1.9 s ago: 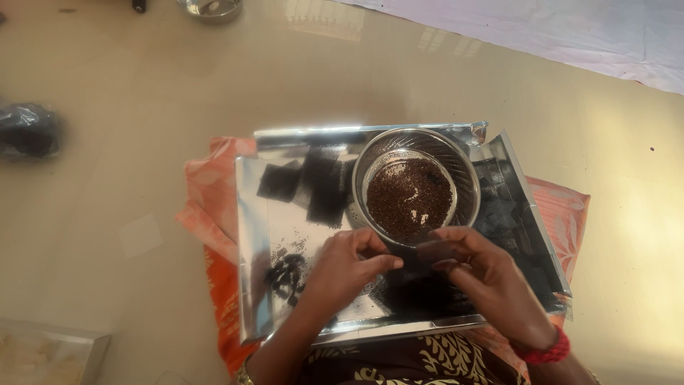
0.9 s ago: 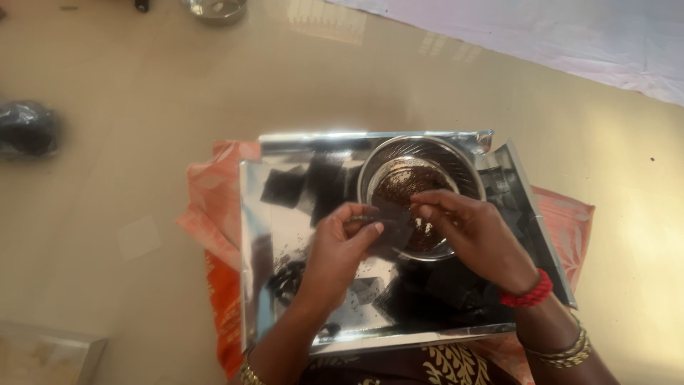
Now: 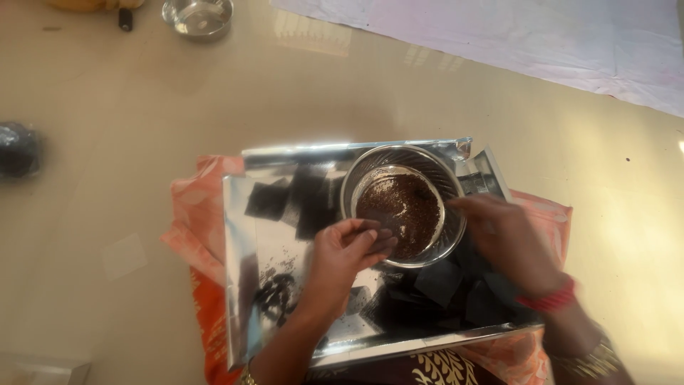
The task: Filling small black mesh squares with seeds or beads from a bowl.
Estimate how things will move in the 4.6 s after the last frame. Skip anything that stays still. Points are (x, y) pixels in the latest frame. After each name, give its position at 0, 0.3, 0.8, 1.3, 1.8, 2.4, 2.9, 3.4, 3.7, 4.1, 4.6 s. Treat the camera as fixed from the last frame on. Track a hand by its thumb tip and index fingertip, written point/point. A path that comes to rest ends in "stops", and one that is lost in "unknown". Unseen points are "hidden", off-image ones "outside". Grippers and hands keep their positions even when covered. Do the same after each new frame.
black mesh square: (383, 232) (375, 237) (383, 238) (386, 239) (392, 242) (396, 240) (396, 239) (392, 239) (393, 240) (396, 237) (399, 240)
left hand: (371, 233)/(378, 225) (367, 233)/(374, 225) (372, 232)/(381, 225) (377, 235)/(386, 228) (388, 236)/(402, 233) (388, 239)/(400, 232) (390, 238)/(402, 232) (387, 234)/(399, 229) (385, 233)/(396, 226) (391, 236)/(400, 231) (390, 240)/(400, 232)
right hand: (464, 223)/(452, 206) (423, 225)/(415, 209) (410, 251)/(406, 250) (423, 231)/(415, 225) (408, 235)/(397, 231) (427, 224)/(415, 218) (416, 240)/(405, 220) (404, 262)/(397, 237) (397, 265)/(395, 234) (409, 249)/(403, 240) (414, 248)/(409, 239)

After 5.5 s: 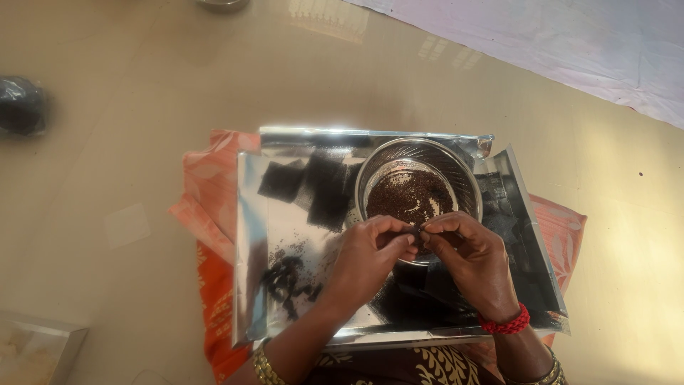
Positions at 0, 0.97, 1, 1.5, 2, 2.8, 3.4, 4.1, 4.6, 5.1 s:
black mesh square: (416, 233) (414, 238) (414, 238) (424, 241) (417, 237) (417, 240) (417, 247) (420, 248) (420, 239) (414, 253)
left hand: (411, 241)/(413, 237) (409, 247)/(411, 240) (410, 247)/(410, 236) (414, 242)/(413, 221) (419, 246)/(414, 235) (421, 245)/(417, 243) (414, 250)/(414, 241) (417, 251)/(420, 243) (418, 246)/(415, 234) (416, 260)/(412, 244)
right hand: (430, 241)/(428, 230) (424, 247)/(420, 240) (423, 247)/(419, 239) (431, 246)/(425, 239) (421, 247)/(414, 236) (425, 242)/(418, 237) (425, 249)/(420, 242) (433, 253)/(428, 245) (433, 237)/(425, 216) (433, 268)/(409, 240)

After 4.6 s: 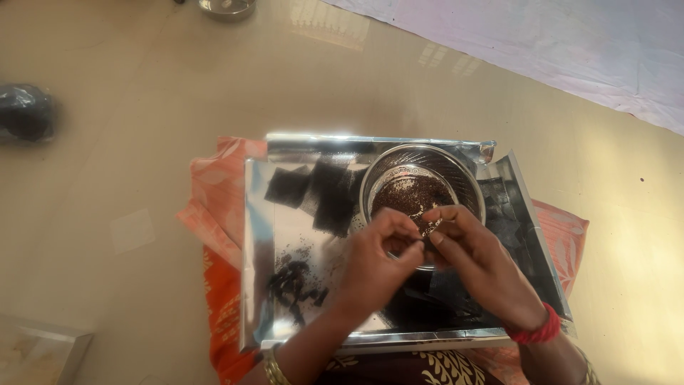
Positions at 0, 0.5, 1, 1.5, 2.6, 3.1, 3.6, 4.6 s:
black mesh square: (423, 241) (417, 255) (413, 244) (417, 254) (439, 253) (388, 237) hidden hidden
left hand: (421, 248)/(418, 236) (419, 262)/(415, 246) (412, 249)/(405, 234) (418, 268)/(412, 253) (433, 266)/(431, 255) (391, 245)/(392, 231) (295, 271)/(302, 253) (418, 301)/(405, 278)
right hand: (436, 239)/(428, 218) (436, 270)/(413, 242) (436, 245)/(439, 202) (433, 266)/(419, 232) (449, 251)/(440, 224) (431, 244)/(421, 221) (378, 295)/(359, 276) (495, 242)/(506, 227)

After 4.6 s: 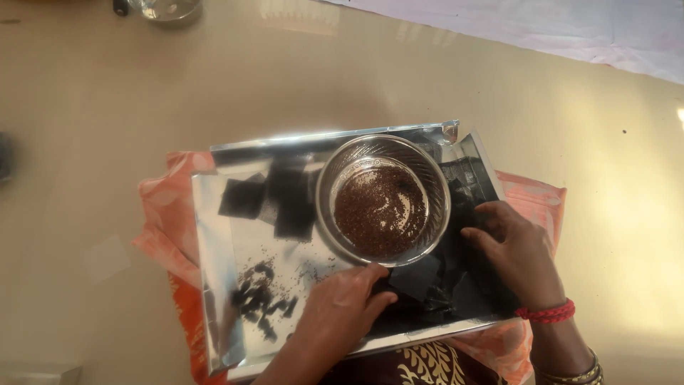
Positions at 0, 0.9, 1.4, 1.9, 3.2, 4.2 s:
black mesh square: (414, 278) (435, 236) (391, 240) (342, 230) (378, 238) (379, 236)
left hand: (393, 301)/(380, 278) (417, 261)/(416, 265) (380, 244)/(382, 248) (331, 225)/(341, 219) (377, 238)/(393, 231) (373, 233)/(387, 226)
right hand: (468, 230)/(478, 213) (441, 241)/(431, 225) (421, 226)/(412, 209) (370, 247)/(359, 242) (402, 233)/(389, 232) (408, 257)/(396, 229)

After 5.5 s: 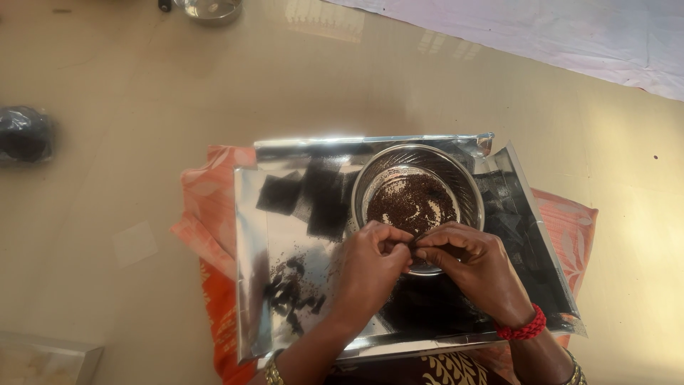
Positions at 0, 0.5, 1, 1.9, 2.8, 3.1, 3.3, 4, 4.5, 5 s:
right hand: (425, 254)/(418, 245) (424, 251)/(415, 236) (437, 247)/(431, 238) (421, 246)/(409, 244) (427, 245)/(416, 242) (425, 247)/(418, 242) (421, 250)/(414, 243) (423, 248)/(417, 240) (420, 256)/(413, 249) (429, 272)/(392, 229)

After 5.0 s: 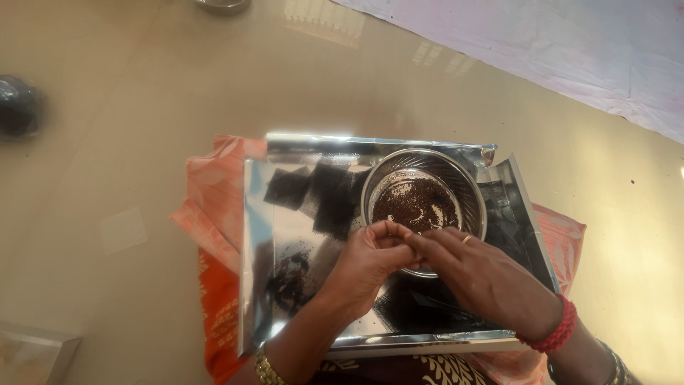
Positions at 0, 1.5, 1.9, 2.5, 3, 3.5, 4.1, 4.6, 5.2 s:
black mesh square: (417, 251) (436, 253) (424, 246) (438, 250) (416, 256) (430, 267) hidden hidden hidden
black mesh square: hidden hidden hidden hidden hidden hidden hidden (454, 278) (432, 248)
left hand: (417, 251)/(412, 238) (437, 262)/(428, 252) (418, 248)/(409, 235) (439, 261)/(434, 252) (425, 259)/(418, 245) (429, 274)/(422, 268) (331, 289)/(340, 274) (425, 292)/(425, 265) (420, 257)/(418, 253)
right hand: (439, 273)/(406, 228) (443, 248)/(434, 219) (438, 266)/(430, 222) (447, 249)/(438, 223) (448, 285)/(410, 238) (441, 266)/(429, 235) (447, 301)/(439, 280) (479, 276)/(471, 266) (451, 238)/(446, 225)

